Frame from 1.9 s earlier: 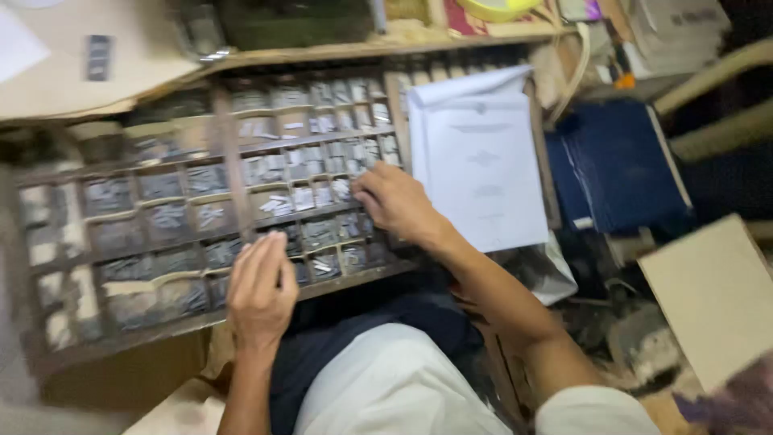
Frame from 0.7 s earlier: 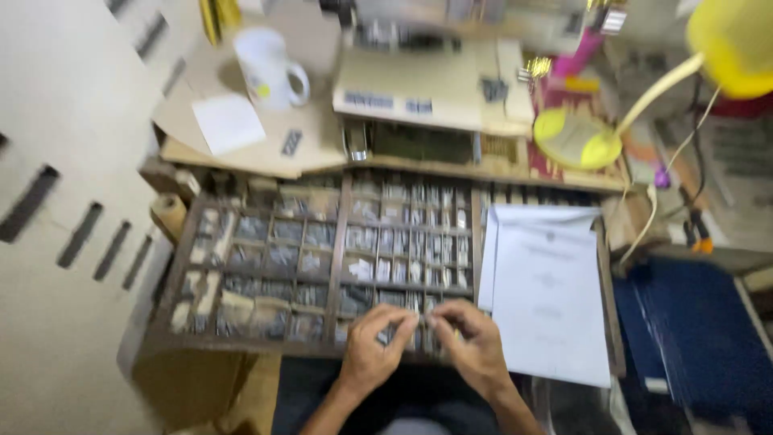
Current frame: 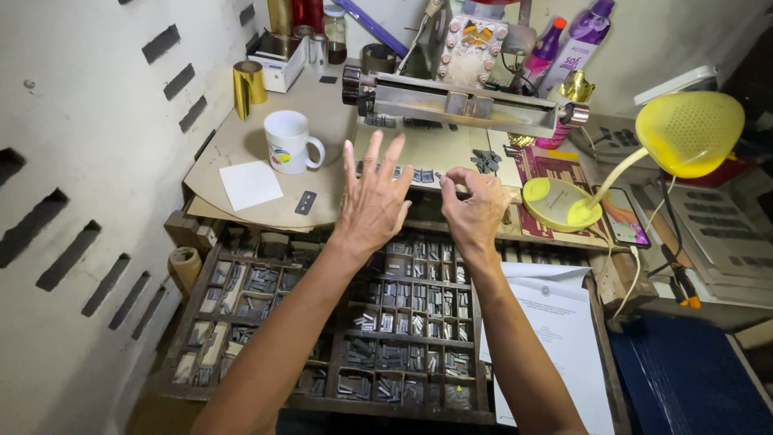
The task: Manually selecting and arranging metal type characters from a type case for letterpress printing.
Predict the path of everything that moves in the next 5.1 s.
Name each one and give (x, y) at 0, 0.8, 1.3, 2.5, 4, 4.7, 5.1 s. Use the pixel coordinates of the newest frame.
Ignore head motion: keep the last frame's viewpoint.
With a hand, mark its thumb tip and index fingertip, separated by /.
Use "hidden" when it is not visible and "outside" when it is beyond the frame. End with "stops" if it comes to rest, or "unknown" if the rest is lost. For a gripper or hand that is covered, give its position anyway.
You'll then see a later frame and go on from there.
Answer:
small metal type piece: (440, 176) (428, 178) (419, 177) (433, 181) hidden hidden hidden
left hand: (405, 201)/(408, 172) (409, 206)/(412, 176) (405, 205)/(410, 177) (406, 209)/(411, 179) (301, 343)/(296, 333) (320, 355)/(314, 347) (323, 358)/(319, 350)
right hand: (444, 180)/(448, 176) (428, 183)/(424, 153) (414, 177)/(410, 164) (429, 186)/(423, 155) (429, 386)/(429, 381) (511, 176)/(507, 176) (496, 170)/(492, 173)

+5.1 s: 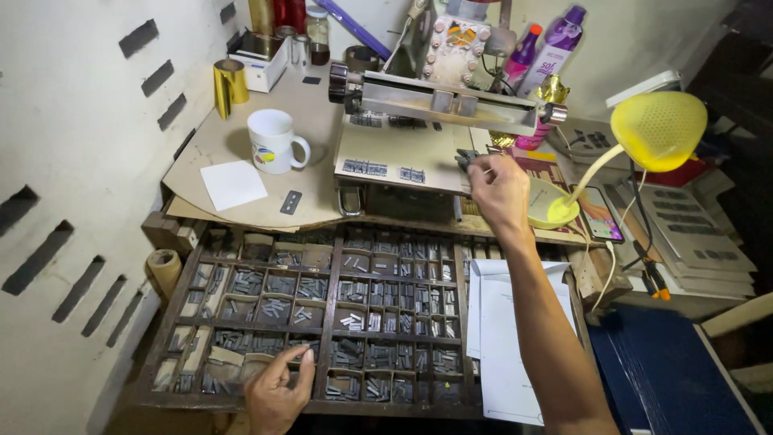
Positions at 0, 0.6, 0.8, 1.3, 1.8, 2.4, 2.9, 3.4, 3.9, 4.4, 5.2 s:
dark metal spacer: (469, 166) (428, 174) (427, 176) hidden hidden hidden hidden hidden hidden hidden hidden
small bunch of metal type: hidden hidden hidden hidden hidden hidden hidden (331, 385) (351, 395) (305, 433) (343, 398)
left hand: (309, 356)/(305, 349) (310, 356)/(308, 349) (310, 357)/(308, 349) (315, 367)/(317, 361) (331, 398)/(329, 399) (269, 389)/(269, 388) (301, 380)/(297, 385) (323, 393)/(327, 391) (343, 411)/(343, 383) outside/(309, 429) (334, 414)/(342, 401)
right hand: (476, 167)/(473, 170) (433, 173)/(426, 179) (426, 183)/(429, 169) (434, 182)/(434, 175) (392, 380)/(390, 376) (386, 369)/(381, 364) (384, 374)/(381, 368) (352, 394)/(345, 378) (367, 395)/(359, 395) (351, 388)/(351, 381) (348, 400)/(342, 391)

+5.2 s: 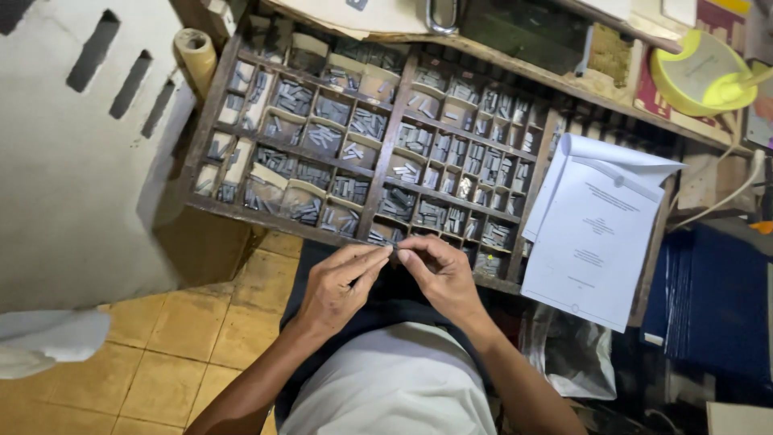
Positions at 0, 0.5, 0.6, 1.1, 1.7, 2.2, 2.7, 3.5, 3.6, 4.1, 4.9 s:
small bunch of metal type: (395, 249) (387, 251) (386, 251) (403, 265) (391, 265) (389, 265) (393, 251) (431, 220) (431, 219) (320, 224) (260, 234)
left hand: (384, 262)/(395, 253) (384, 259)/(388, 239) (387, 258)/(393, 236) (403, 274)/(416, 254) (378, 276)/(399, 266) (388, 273)/(399, 269) (391, 259)/(401, 256) (422, 230)/(428, 218) (422, 233)/(430, 219) (306, 250)/(313, 230) (248, 244)/(244, 236)
right hand: (400, 252)/(395, 242) (399, 257)/(389, 245) (400, 257)/(391, 246) (418, 268)/(414, 264) (479, 235)/(472, 228) (440, 189)/(435, 182) (432, 179)/(433, 176) (452, 210)/(448, 212) (447, 210)/(442, 215) (306, 206)/(300, 201) (276, 186)/(273, 180)

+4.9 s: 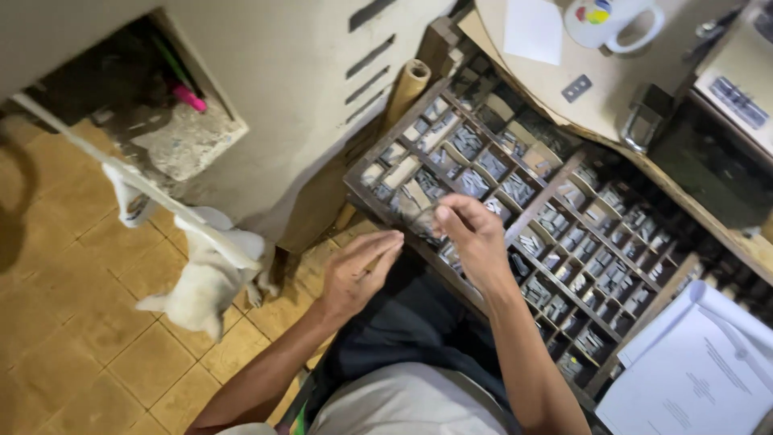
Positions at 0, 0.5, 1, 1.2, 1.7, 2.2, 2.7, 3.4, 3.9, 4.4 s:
small bunch of metal type: (400, 239) (459, 260) (465, 270) (472, 273) (506, 286) outside outside stops
left hand: (403, 246)/(405, 239) (452, 267)/(459, 252) (464, 276)/(473, 253) (468, 278)/(478, 252) (478, 287)/(507, 270) (477, 260)/(493, 227) (480, 250)/(495, 231) (477, 249)/(490, 231) (480, 247)/(495, 232) (485, 244)/(498, 235)
right hand: (440, 209)/(439, 204) (474, 257)/(473, 250) (477, 271)/(466, 265) (482, 275)/(474, 266) (506, 293)/(499, 292) outside outside outside outside outside

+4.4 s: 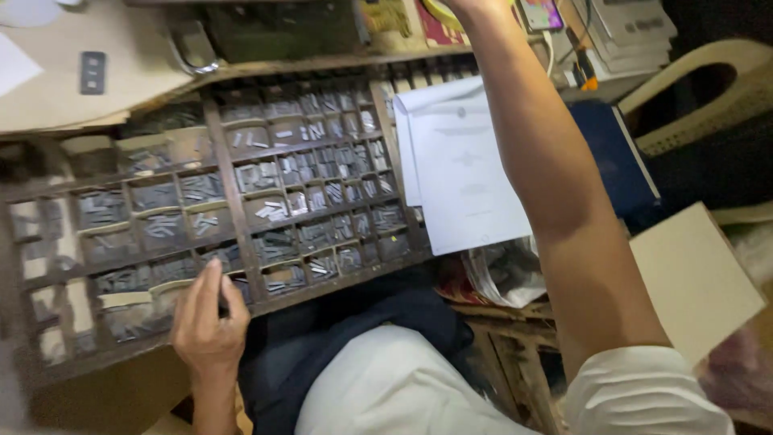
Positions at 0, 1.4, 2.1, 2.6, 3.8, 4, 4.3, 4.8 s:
small bunch of metal type: hidden hidden hidden hidden (290, 292) (288, 295) (282, 299) (243, 316)
left hand: (219, 279)/(218, 262) (225, 289)/(222, 274) (256, 323)/(260, 315) (268, 343)/(272, 332) (286, 317)/(264, 302) (279, 321)/(253, 305) (273, 325)/(247, 312) (244, 327)/(227, 310)
right hand: (475, 85)/(482, 93) outside outside/(348, 5) (202, 309)/(199, 303) (310, 276)/(302, 269) (312, 278)/(304, 271) (307, 281)/(299, 275) (251, 315)/(244, 310)

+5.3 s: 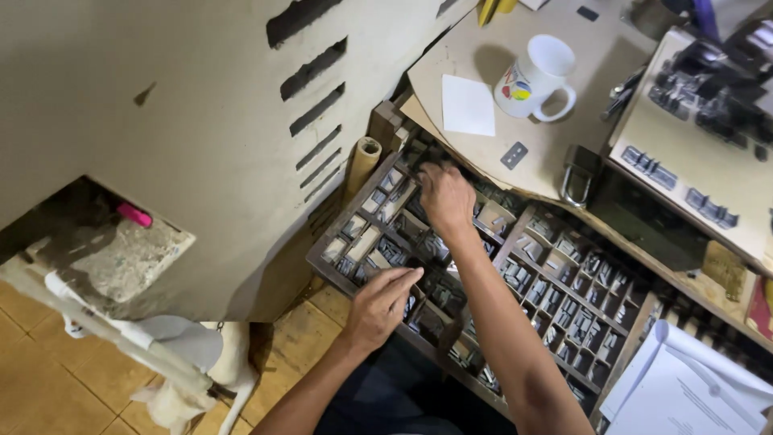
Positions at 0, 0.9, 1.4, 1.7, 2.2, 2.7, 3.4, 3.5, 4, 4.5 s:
small bunch of metal type: (420, 271) (459, 312) (479, 336) (473, 328) (440, 295) (470, 323) (511, 368) (513, 370) (507, 383) (491, 337)
left hand: (410, 282)/(423, 272) (462, 321)/(465, 310) (474, 343)/(486, 328) (462, 340)/(480, 328) (441, 301)/(448, 299) (467, 329)/(477, 326) (508, 376)/(519, 367) (512, 382)/(524, 370) (512, 394)/(526, 386) (489, 345)/(499, 335)
right hand: (420, 177)/(420, 174) (485, 303)/(481, 290) (488, 329)/(483, 326) (473, 326)/(462, 339) (495, 229)/(498, 227) (507, 314)/(502, 303) (525, 367)/(522, 356) (524, 370)/(521, 360) (497, 380)/(494, 378) (598, 304)/(594, 295)

